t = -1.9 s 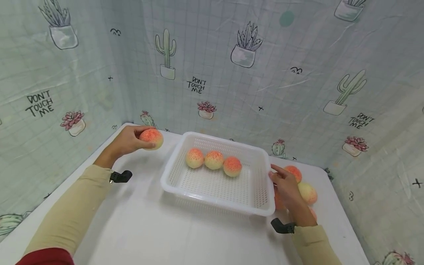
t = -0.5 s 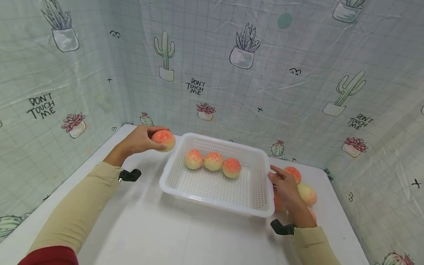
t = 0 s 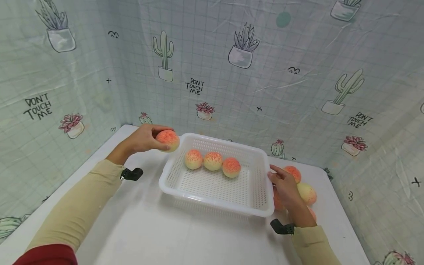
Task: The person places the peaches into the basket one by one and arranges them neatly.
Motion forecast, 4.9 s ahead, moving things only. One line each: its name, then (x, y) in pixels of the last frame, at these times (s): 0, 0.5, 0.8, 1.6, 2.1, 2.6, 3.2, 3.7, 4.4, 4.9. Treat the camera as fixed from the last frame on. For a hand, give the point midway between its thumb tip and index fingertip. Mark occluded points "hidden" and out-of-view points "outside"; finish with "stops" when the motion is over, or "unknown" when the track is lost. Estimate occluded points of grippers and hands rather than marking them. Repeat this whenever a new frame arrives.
red-speckled yellow peach: (168, 141) (176, 142) (181, 144) (194, 146) (204, 150) (216, 156) (225, 161) (231, 165) (238, 171) (243, 176)
left hand: (170, 140) (179, 141) (184, 143) (196, 146) (207, 150) (219, 156) (228, 161) (234, 164) (241, 172) (245, 177)

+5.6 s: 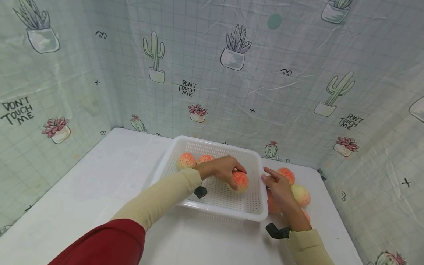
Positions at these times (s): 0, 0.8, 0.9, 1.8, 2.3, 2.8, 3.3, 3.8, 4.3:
left hand: (241, 183) (242, 186) (242, 186) (243, 185) (242, 175) (224, 164) (200, 151) (172, 146) (161, 156)

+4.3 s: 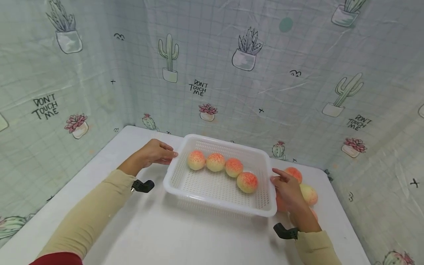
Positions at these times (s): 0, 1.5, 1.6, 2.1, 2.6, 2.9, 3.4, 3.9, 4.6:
mostly pink-red peach: (314, 216) (314, 216) (314, 216) (301, 210) (300, 206) (303, 203) (299, 197) (293, 189) (280, 181)
right hand: (271, 173) (303, 190) (306, 195) (302, 213) (302, 212) (304, 209) (298, 201) (292, 193) (274, 189)

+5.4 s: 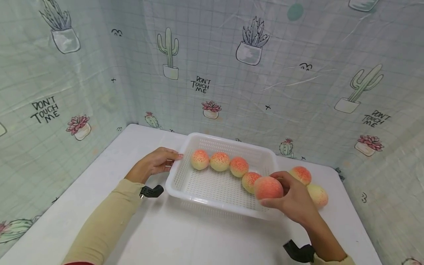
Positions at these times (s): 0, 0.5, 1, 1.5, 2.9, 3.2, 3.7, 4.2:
mostly pink-red peach: (268, 189) (257, 184) (248, 179) (236, 177) (212, 168) (208, 169) (204, 169) (201, 169)
right hand: (262, 189) (252, 184) (243, 180) (229, 178) (207, 171) (203, 172) (198, 170) (196, 170)

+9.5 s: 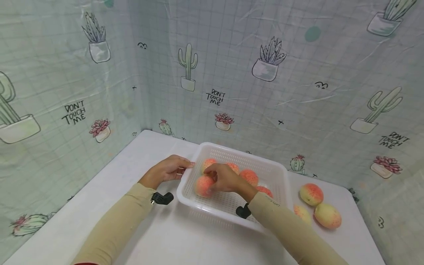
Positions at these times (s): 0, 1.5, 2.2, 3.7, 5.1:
pale yellow peach with pink tip: (327, 216) (327, 216) (327, 216) (331, 214) (331, 204)
right hand: (204, 183) (295, 178) (330, 206) (332, 211) (327, 200)

